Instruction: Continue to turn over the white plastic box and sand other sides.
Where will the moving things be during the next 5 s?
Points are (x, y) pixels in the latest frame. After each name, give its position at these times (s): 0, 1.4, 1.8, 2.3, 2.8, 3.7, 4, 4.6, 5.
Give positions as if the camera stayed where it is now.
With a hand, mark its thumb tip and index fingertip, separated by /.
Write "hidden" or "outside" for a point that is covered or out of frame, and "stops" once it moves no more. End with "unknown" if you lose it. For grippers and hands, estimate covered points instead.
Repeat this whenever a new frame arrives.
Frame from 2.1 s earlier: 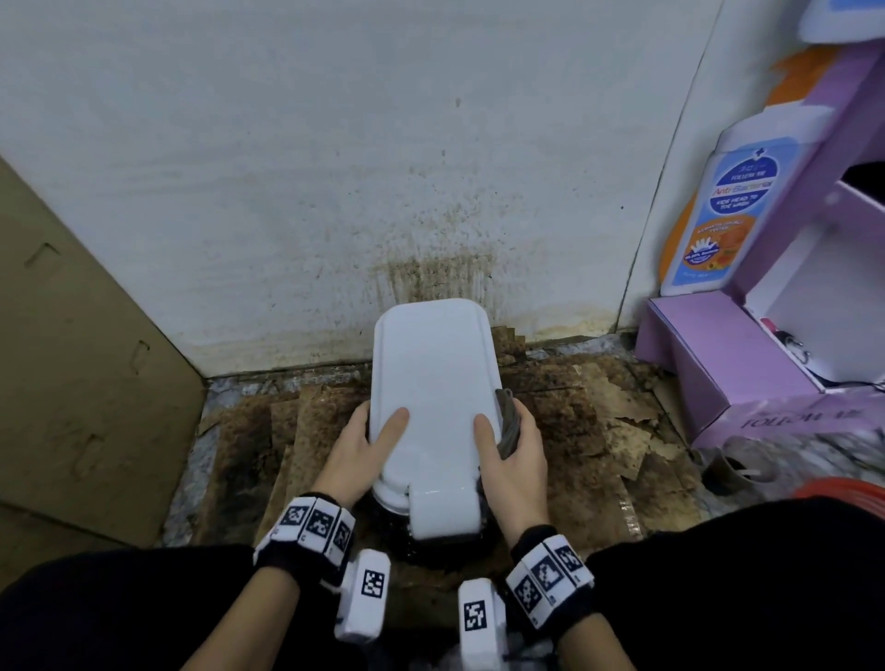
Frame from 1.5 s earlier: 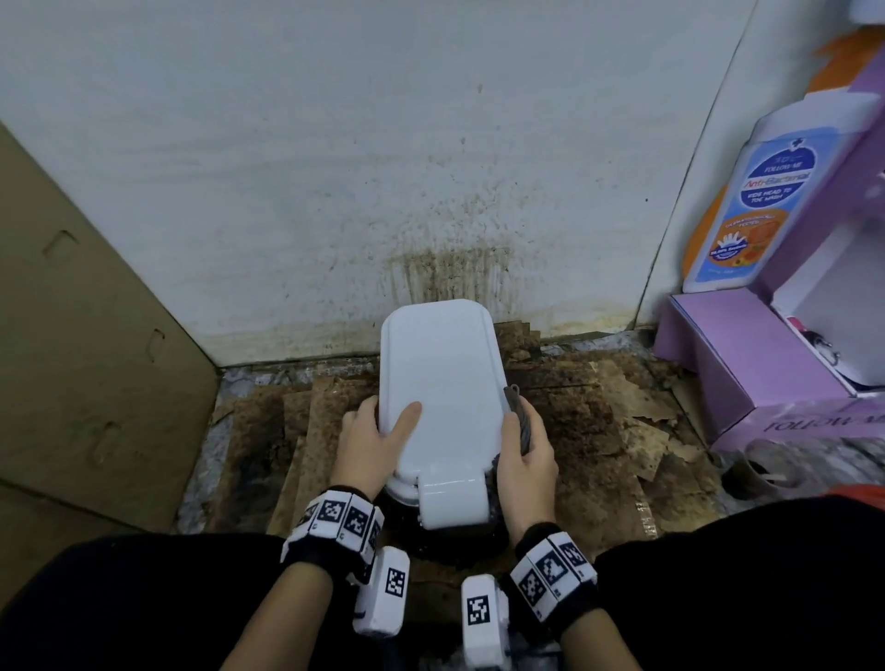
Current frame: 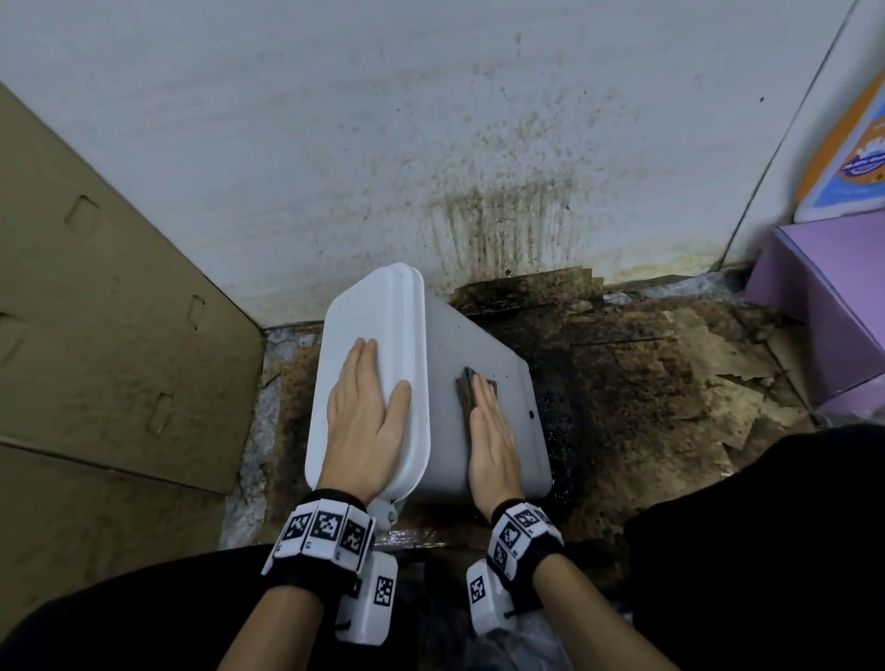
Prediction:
dark folded sandpaper: (473, 392) (507, 415) (444, 385) (513, 424) (436, 393) (504, 391) (467, 368) (496, 374) (504, 380)
right hand: (477, 410)/(475, 376) (504, 424)/(517, 400) (444, 415)/(445, 371) (515, 436)/(522, 408) (448, 425)/(443, 380) (501, 375)/(513, 357) (463, 346)/(476, 325) (486, 348)/(497, 332) (505, 360)/(513, 350)

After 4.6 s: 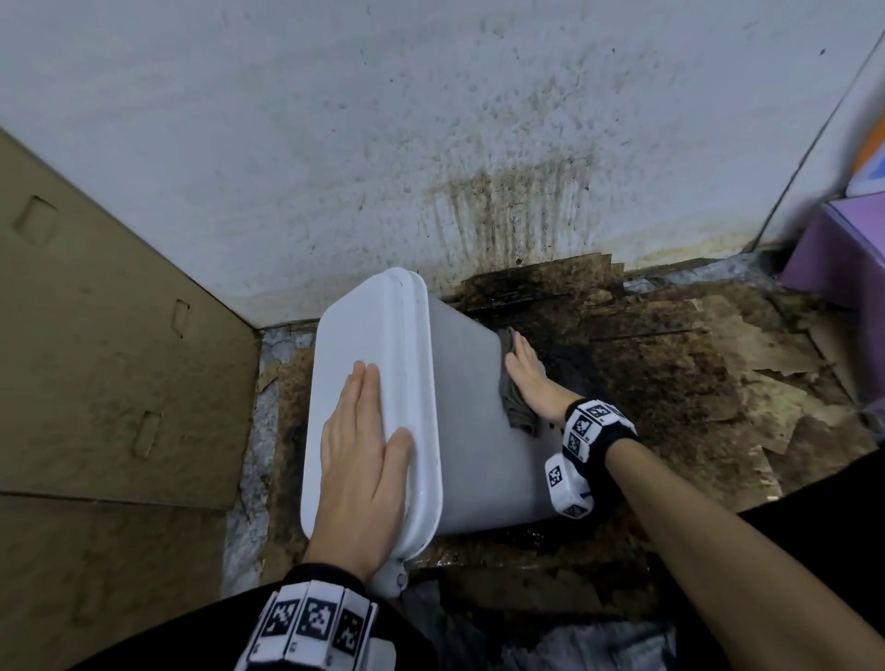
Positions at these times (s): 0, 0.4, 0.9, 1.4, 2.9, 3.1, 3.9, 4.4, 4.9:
white plastic lidded box: (429, 422) (432, 422) (436, 426) (432, 429) (444, 433) (441, 433) (438, 434) (443, 433) (450, 428)
dark folded sandpaper: (513, 383) (521, 387) (455, 389) (546, 453) (495, 408) (460, 404) (450, 388) (520, 435) (531, 440)
left hand: (398, 430)/(373, 365) (404, 427)/(378, 363) (399, 429)/(374, 366) (393, 430)/(366, 365) (409, 418)/(398, 359) (409, 417)/(402, 357) (405, 413)/(398, 358) (398, 416)/(393, 359) (405, 421)/(397, 361)
right hand: (501, 355)/(512, 335) (522, 366)/(530, 352) (452, 415)/(460, 369) (550, 463)/(554, 448) (505, 432)/(494, 400) (460, 436)/(464, 380) (451, 414)/(460, 357) (525, 461)/(526, 422) (529, 462)/(539, 427)

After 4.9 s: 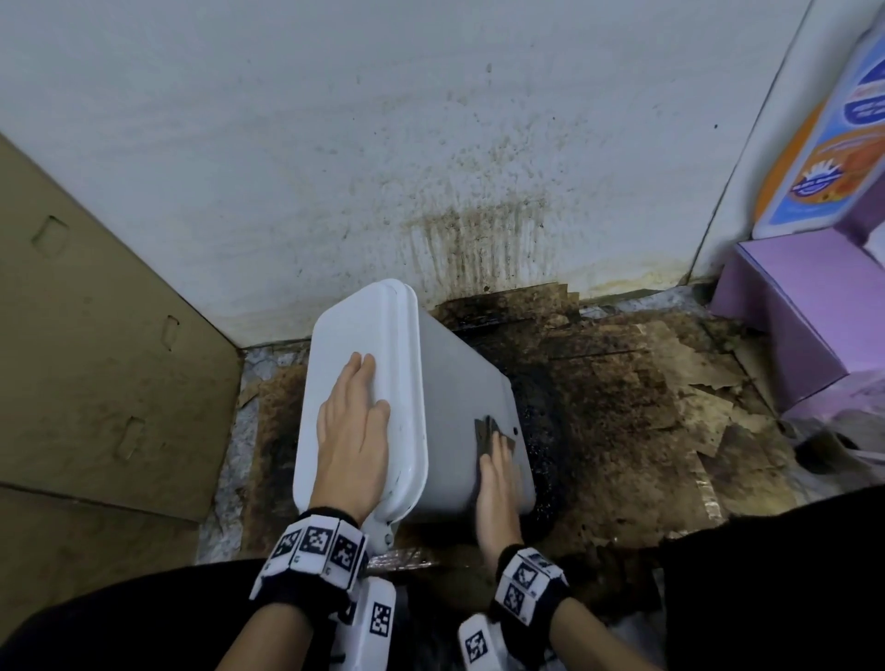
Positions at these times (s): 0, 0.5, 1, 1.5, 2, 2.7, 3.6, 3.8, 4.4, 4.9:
white plastic lidded box: (413, 411) (410, 414) (411, 412) (411, 411) (413, 414) (427, 413) (468, 406) (478, 407) (492, 398) (485, 404)
dark folded sandpaper: (488, 436) (476, 431) (479, 434) (483, 440) (493, 439) (474, 418) (545, 385) (555, 392) (558, 419) (566, 367)
left hand: (375, 402)/(371, 355) (371, 404)/(365, 356) (377, 399)/(371, 352) (383, 397)/(375, 351) (381, 398)/(374, 350) (408, 391)/(398, 345) (398, 382)/(380, 356) (439, 411)/(411, 430) (445, 408)/(421, 394) (438, 411)/(406, 399)
right hand: (486, 454)/(496, 425) (480, 457)/(482, 423) (479, 455)/(489, 422) (485, 464)/(492, 431) (487, 456)/(502, 437) (477, 439)/(480, 412) (524, 387)/(544, 348) (516, 395)/(545, 351) (519, 417)/(579, 386) (533, 364)/(591, 337)

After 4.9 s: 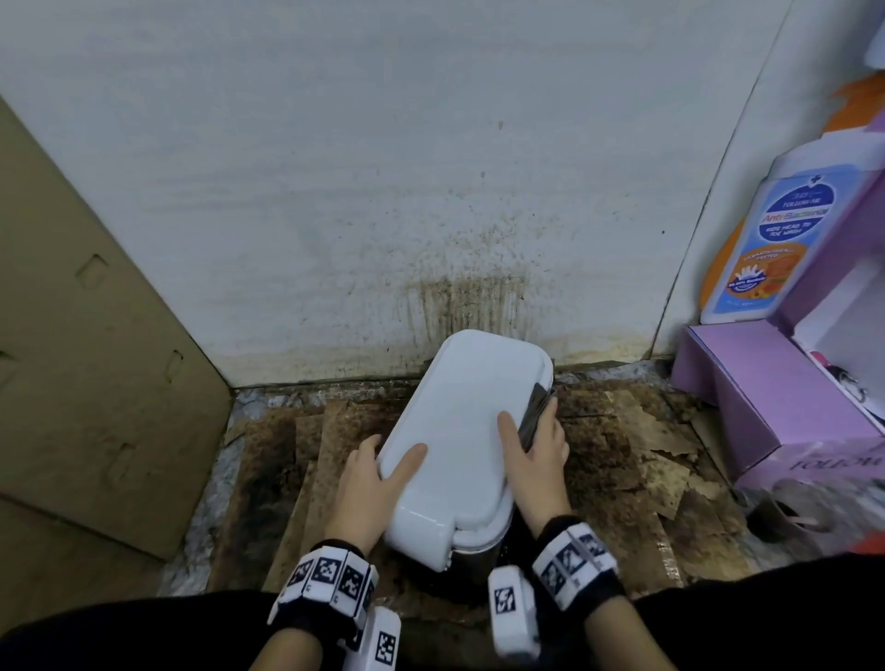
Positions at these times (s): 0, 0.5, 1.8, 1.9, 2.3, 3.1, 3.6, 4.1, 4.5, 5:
white plastic lidded box: (463, 443) (462, 441) (452, 454) (459, 455) (462, 461) (473, 456) (449, 459) (460, 459) (390, 446) (369, 441)
dark folded sandpaper: (534, 415) (549, 354) (570, 412) (581, 425) (569, 498) (436, 433) (535, 399) (569, 430) (506, 445) (487, 420)
left hand: (423, 444)/(394, 436) (427, 469)/(400, 481) (355, 432)/(328, 444) (357, 420)/(341, 423) (355, 409)/(351, 409) (346, 417)/(341, 414) (349, 414)/(342, 414) (371, 408)/(344, 386) (472, 386)/(458, 348) (416, 385)/(397, 340)
right hand: (506, 410)/(556, 392) (515, 356)/(546, 335) (554, 397)/(564, 390) (566, 410)/(577, 404) (606, 427)/(589, 427) (387, 422)/(408, 383) (529, 413)/(541, 375) (562, 408)/(563, 389) (503, 386)/(498, 378) (493, 372)/(492, 370)

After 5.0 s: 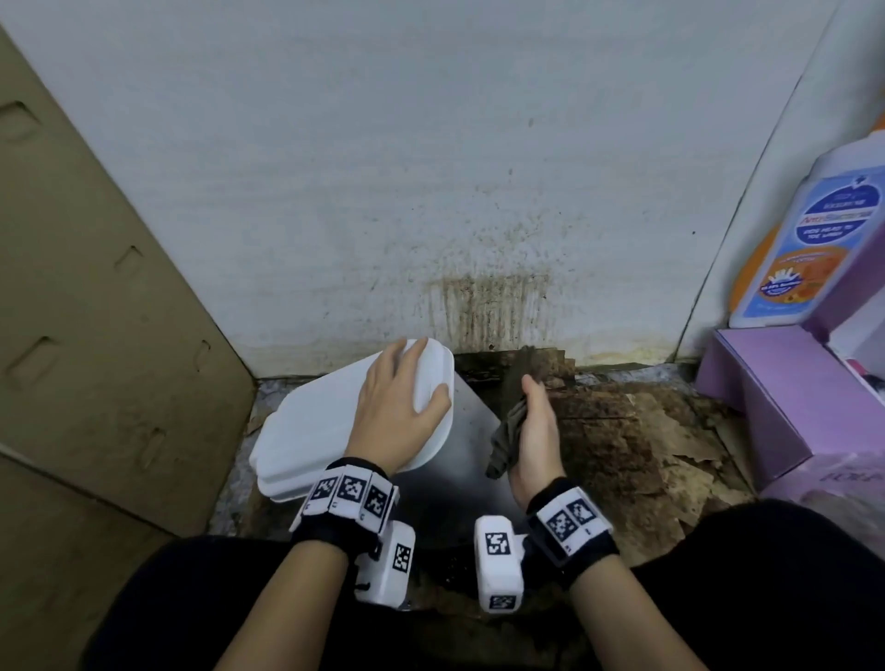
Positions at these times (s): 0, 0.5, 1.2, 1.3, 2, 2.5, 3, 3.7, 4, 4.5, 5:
white plastic lidded box: (394, 436) (391, 440) (386, 442) (385, 443) (385, 442) (384, 439) stops
dark folded sandpaper: (510, 419) (434, 396) (409, 405) (408, 403) (441, 408) (458, 408) (447, 406) (477, 426) (470, 421) (413, 404) (469, 431)
left hand: (442, 382)/(423, 337) (396, 388)/(375, 340) (388, 390)/(369, 344) (385, 390)/(368, 345) (390, 388)/(373, 343) (389, 386)/(372, 341) (382, 388)/(366, 342) (391, 393)/(374, 346) (385, 393)/(367, 345) (370, 391)/(355, 346) (380, 389)/(363, 343)
right hand: (518, 371)/(516, 369) (441, 403)/(441, 371) (422, 388)/(423, 358) (415, 390)/(418, 357) (453, 410)/(455, 378) (465, 418)/(459, 386) (458, 409)/(453, 382) (488, 428)/(481, 407) (480, 427)/(476, 402) (428, 422)/(427, 385) (479, 439)/(484, 414)

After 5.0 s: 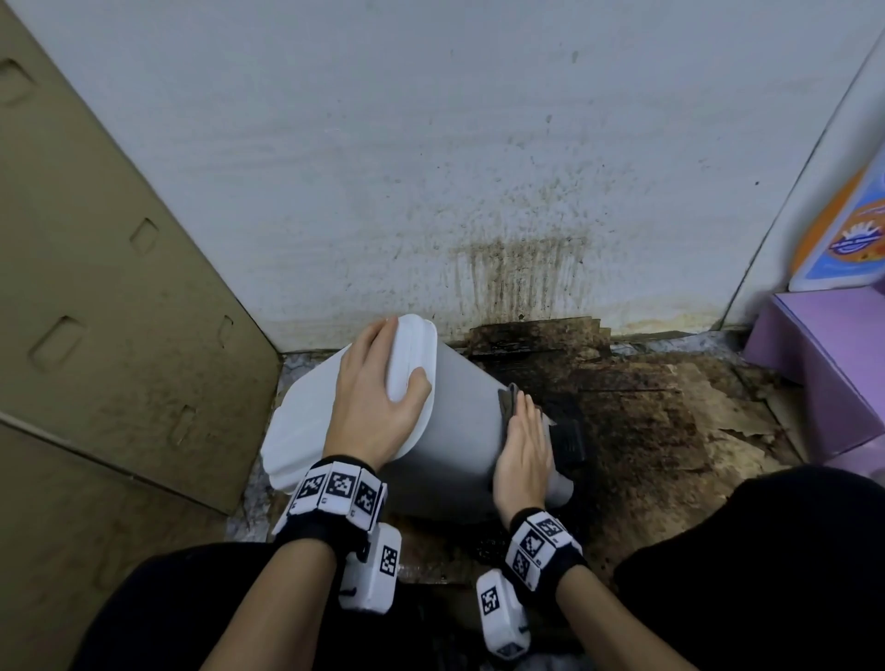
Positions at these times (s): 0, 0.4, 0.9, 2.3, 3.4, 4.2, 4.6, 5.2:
dark folded sandpaper: (507, 408) (440, 377) (517, 404) (438, 392) (443, 372) (445, 379) (475, 373) (455, 331)
left hand: (416, 367)/(395, 316) (409, 367)/(388, 317) (419, 368)/(397, 318) (413, 369)/(392, 320) (404, 370)/(384, 320) (415, 373)/(394, 323) (410, 361)/(412, 319) (427, 372)/(425, 317)
right hand: (519, 417)/(523, 390) (453, 390)/(450, 347) (528, 409)/(523, 385) (451, 396)/(450, 352) (458, 389)/(459, 350) (452, 393)/(457, 351) (480, 384)/(473, 355) (464, 337)/(468, 307)

